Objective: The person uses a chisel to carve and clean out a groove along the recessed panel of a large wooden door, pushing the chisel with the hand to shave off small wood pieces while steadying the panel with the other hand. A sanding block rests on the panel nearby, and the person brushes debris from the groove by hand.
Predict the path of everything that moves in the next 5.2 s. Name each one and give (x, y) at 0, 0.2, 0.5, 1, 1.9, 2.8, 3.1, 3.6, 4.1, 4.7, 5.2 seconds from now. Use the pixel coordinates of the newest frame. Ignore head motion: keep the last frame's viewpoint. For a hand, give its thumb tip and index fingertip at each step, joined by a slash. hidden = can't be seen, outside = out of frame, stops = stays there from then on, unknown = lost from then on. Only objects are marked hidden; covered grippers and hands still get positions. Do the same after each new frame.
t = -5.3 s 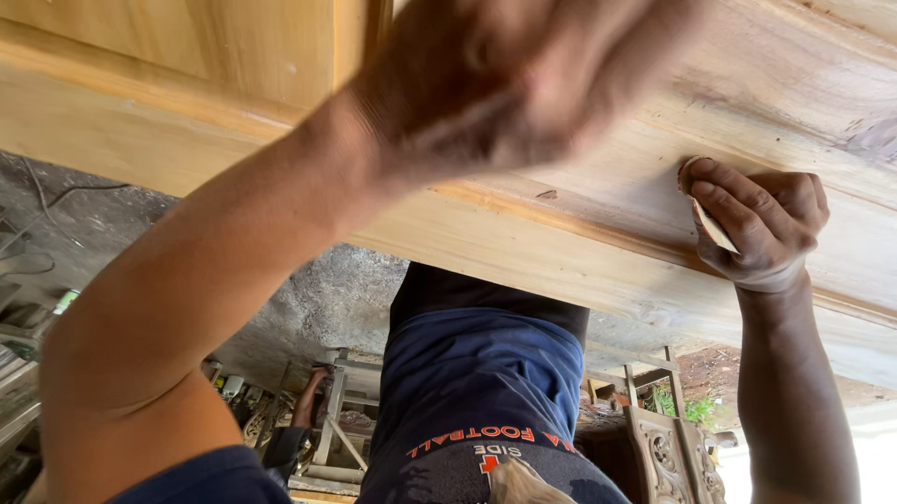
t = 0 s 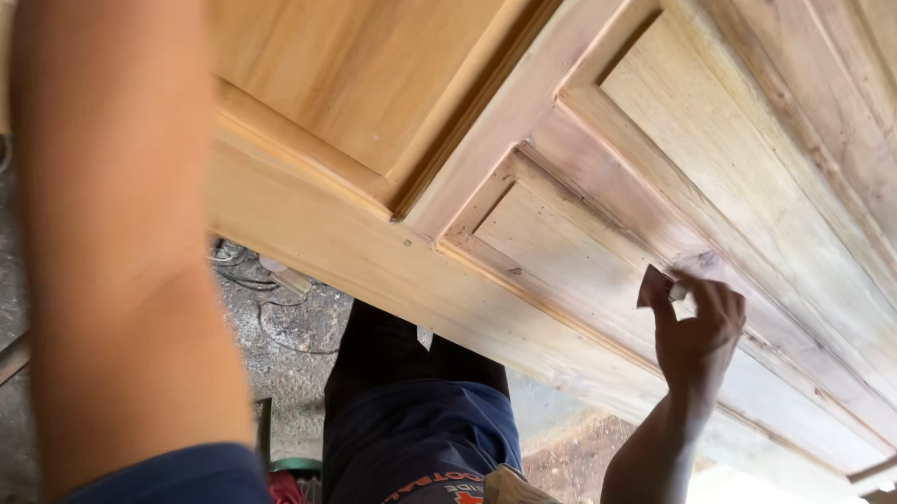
wood-handled chisel: hidden (491, 50) (594, 201) (569, 221) (570, 216) (573, 209) (568, 203) (574, 210) (568, 210) (596, 218) (566, 216)
folded maroon sandpaper: (659, 288) (649, 285) (646, 285) stops
right hand: (650, 284)/(684, 268) (653, 294)/(688, 223) (588, 255)/(621, 217) (584, 267)/(612, 239) (584, 255)/(614, 228) (588, 239)/(620, 209) (586, 234)/(614, 204) (583, 246)/(615, 219) (581, 254)/(613, 225) (612, 257)/(635, 227) (577, 256)/(609, 229)

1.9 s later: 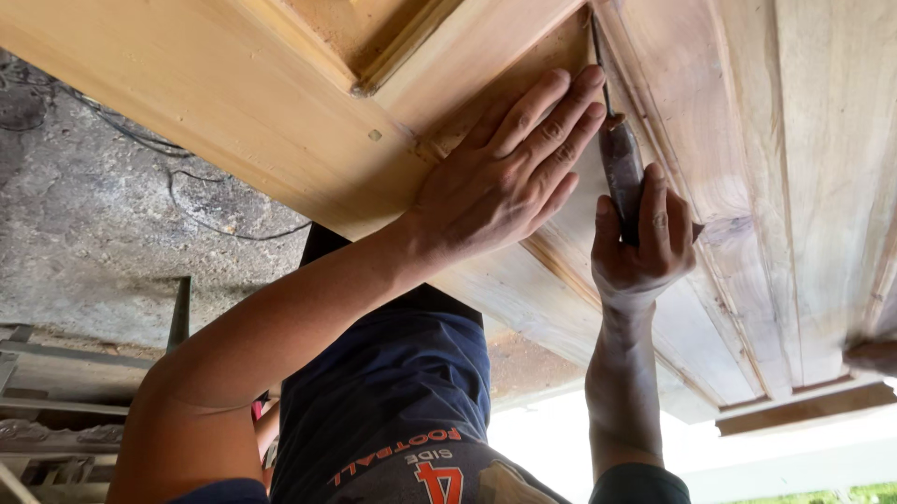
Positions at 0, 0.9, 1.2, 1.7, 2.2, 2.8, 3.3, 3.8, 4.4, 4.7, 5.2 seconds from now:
wood-handled chisel: (617, 137) (630, 127) (625, 116) (627, 129) (617, 127) (648, 147) (615, 135) (617, 141) (621, 129) (622, 125) (589, 173)
left hand: (573, 173)/(592, 106) (553, 170)/(572, 93) (562, 178)/(574, 99) (551, 172)/(562, 114) (561, 183)/(571, 117) (557, 187)/(587, 149) (554, 172)/(568, 114) (565, 180)/(578, 117) (567, 182)/(579, 116) (564, 185)/(573, 121) (560, 219)/(574, 182)
right hand: (601, 192)/(655, 164) (614, 172)/(674, 140) (613, 165)/(668, 130) (603, 180)/(659, 151) (598, 190)/(653, 160) (633, 200)/(678, 167) (593, 191)/(648, 164) (624, 191)/(674, 154) (603, 183)/(659, 156) (602, 183)/(658, 154) (614, 199)/(641, 176)

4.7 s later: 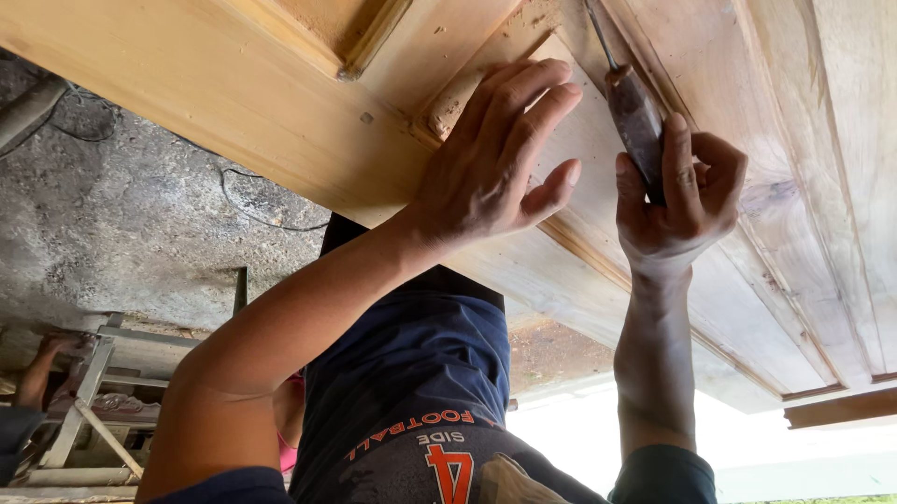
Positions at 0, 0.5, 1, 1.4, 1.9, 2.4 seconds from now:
wood-handled chisel: (625, 88) (588, 143) (599, 168) outside outside outside
left hand: (569, 158)/(568, 88) (566, 194)/(571, 152) (558, 270)/(555, 210) (347, 38)/outside outside (431, 115)/(447, 108)
right hand: (618, 155)/(677, 118) (630, 171)/(656, 143) (561, 234)/(593, 188) (677, 228)/(738, 213) (660, 195)/(684, 206) (657, 206)/(677, 206)

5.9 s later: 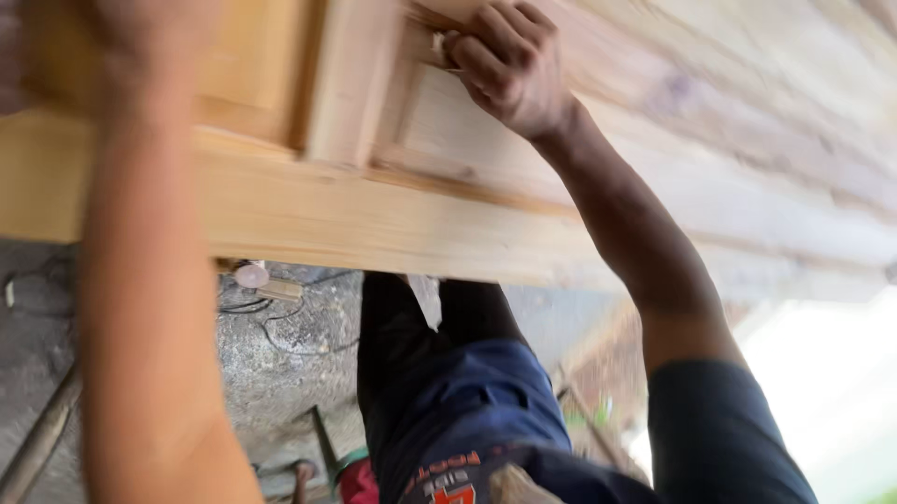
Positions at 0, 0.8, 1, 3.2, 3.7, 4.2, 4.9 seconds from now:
wood-handled chisel: hidden hidden hidden hidden outside (530, 135) (724, 212)
folded maroon sandpaper: (444, 48) (720, 169) (649, 137) hidden (712, 214) stops
right hand: (465, 45)/(478, 54) (693, 146)/(703, 165) (649, 135)/(662, 157) (677, 229)/(688, 213) (709, 203)/(743, 184) (695, 215)/(727, 176) (753, 249)/(778, 217)

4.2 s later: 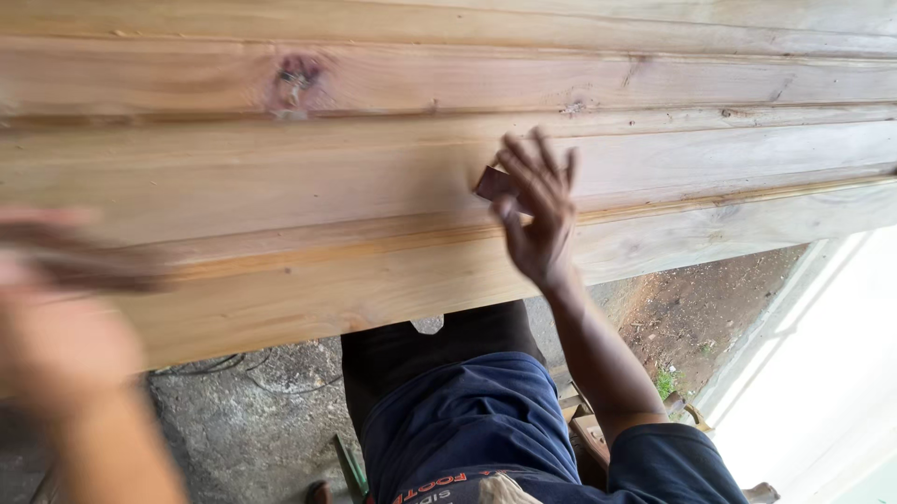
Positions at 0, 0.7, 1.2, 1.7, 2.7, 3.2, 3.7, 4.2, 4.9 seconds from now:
wood-handled chisel: (136, 178) (617, 161) (620, 136) (621, 134) (629, 139) (620, 142) (586, 180) (593, 193) (672, 39)
right hand: (493, 196)/(520, 135) (650, 199)/(656, 154) (656, 177)/(659, 134) (660, 170)/(659, 127) (670, 169)/(670, 130) (658, 177)/(661, 137) (614, 238)/(623, 190) (627, 259)/(632, 202) outside

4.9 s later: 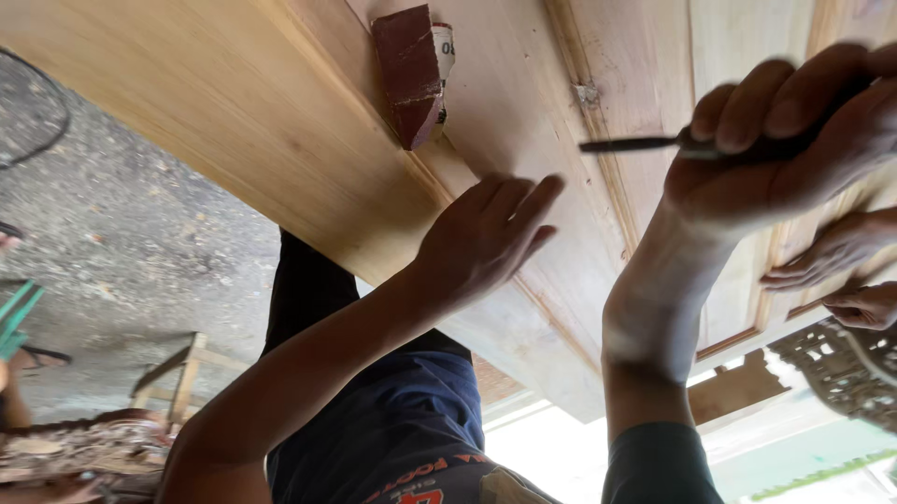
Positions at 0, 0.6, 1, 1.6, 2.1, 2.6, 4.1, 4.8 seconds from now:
wood-handled chisel: (708, 141) (708, 76) (655, 94) (675, 93) (670, 60) (654, 65) (668, 93) (751, 262)
left hand: (560, 235)/(562, 183) (526, 237)/(539, 206) (529, 238)/(542, 206) (533, 231)/(542, 206) (533, 232)/(538, 210) (528, 234)/(539, 207) (537, 233)/(544, 207) (598, 249)/(587, 233)
right hand: (872, 133)/(842, 87) (859, 84)/(788, 66) (770, 113)/(742, 123) (846, 91)/(775, 70) (843, 21)/outside outside (808, 120)/(726, 82) (824, 317)/(778, 258)

